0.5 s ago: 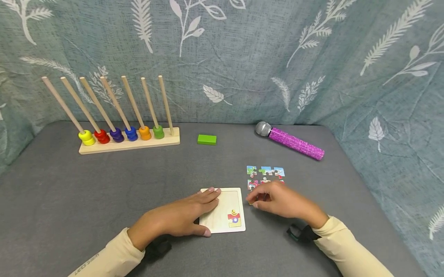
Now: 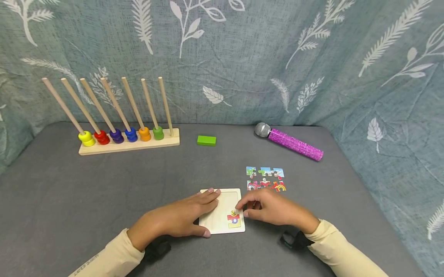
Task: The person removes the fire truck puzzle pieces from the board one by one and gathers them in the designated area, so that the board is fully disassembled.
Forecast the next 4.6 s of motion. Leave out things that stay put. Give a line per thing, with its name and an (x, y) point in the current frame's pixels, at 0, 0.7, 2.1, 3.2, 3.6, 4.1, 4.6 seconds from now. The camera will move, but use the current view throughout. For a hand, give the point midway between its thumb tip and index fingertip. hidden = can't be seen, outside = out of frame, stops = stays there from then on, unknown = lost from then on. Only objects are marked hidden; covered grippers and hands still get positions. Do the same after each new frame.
red and yellow corner puzzle piece with wheel: (234, 220) (234, 220) (236, 221) (255, 210) (264, 199) (273, 191) (281, 192)
right hand: (232, 209) (226, 212) (226, 215) (242, 203) (251, 192) (261, 184) (268, 187)

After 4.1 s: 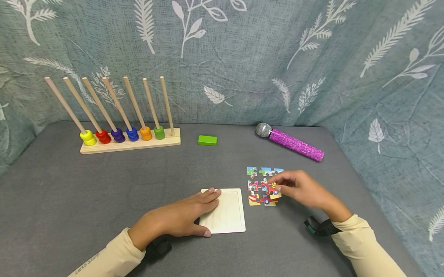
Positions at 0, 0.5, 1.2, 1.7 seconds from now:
red and yellow corner puzzle piece with wheel: (274, 191) (282, 192) (285, 199) (284, 198)
right hand: (262, 184) (269, 187) (274, 192) (272, 191)

